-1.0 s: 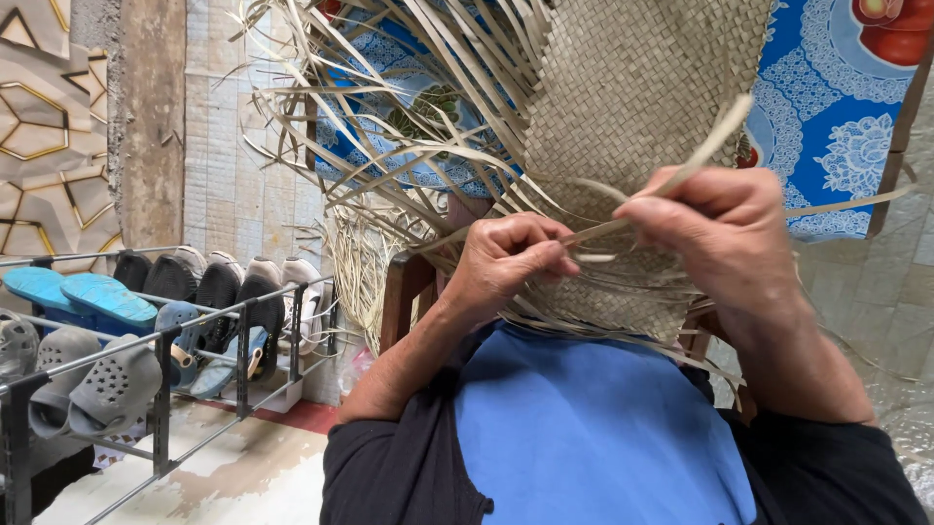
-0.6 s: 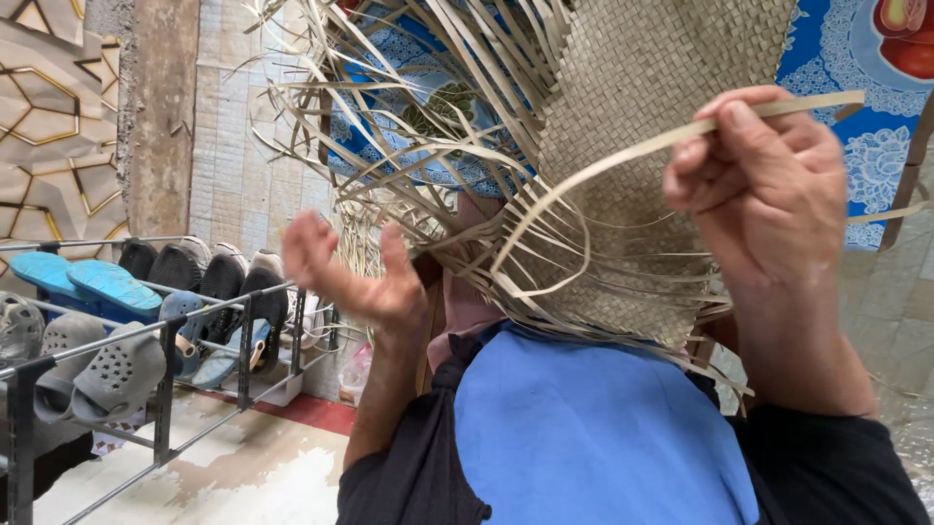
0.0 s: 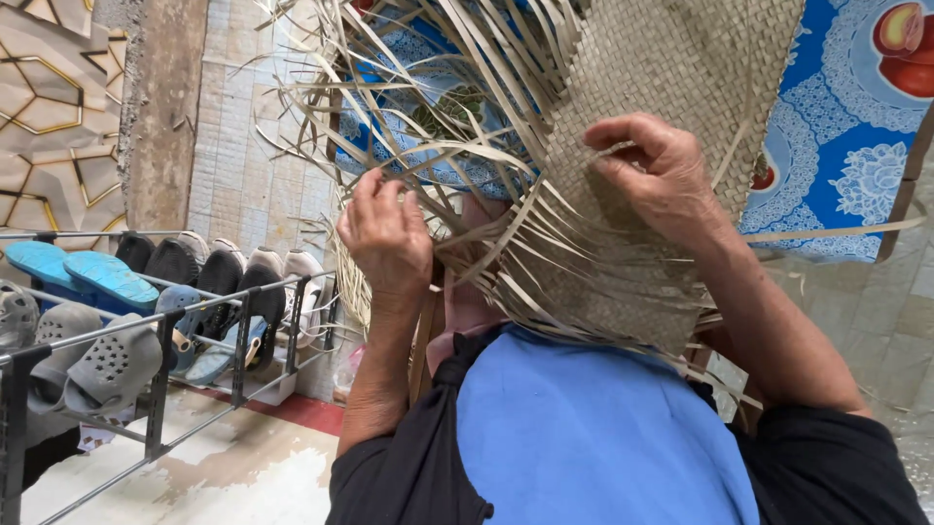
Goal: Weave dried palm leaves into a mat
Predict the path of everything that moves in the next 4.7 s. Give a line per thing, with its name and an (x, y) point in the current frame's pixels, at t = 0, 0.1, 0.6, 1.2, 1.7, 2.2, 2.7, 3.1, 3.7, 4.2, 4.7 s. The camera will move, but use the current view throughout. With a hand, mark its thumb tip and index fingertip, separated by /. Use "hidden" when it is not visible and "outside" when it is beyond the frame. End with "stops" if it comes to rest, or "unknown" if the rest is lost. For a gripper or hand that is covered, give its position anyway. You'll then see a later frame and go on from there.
woven palm leaf mat with loose ends: (657, 153) (656, 154) (652, 156) (652, 168) (652, 164) (639, 161) stops
left hand: (407, 190)/(399, 189) (450, 191)/(436, 197) (510, 202)/(501, 211) (511, 221)/(506, 227) (517, 224)/(515, 222) (508, 225)/(516, 220) (514, 216)/(514, 216) (515, 221)/(517, 213) (522, 218)/(517, 224) (518, 216)/(514, 230) (515, 214)/(514, 222)
right hand: (594, 163)/(591, 130) (584, 161)/(581, 134) (568, 168)/(563, 141) (568, 177)/(563, 156) (572, 176)/(565, 156) (496, 217)/(500, 206) (532, 247)/(542, 249) (534, 248)/(532, 245) (509, 204)/(505, 201) (524, 218)/(524, 205) (551, 241)/(556, 242)

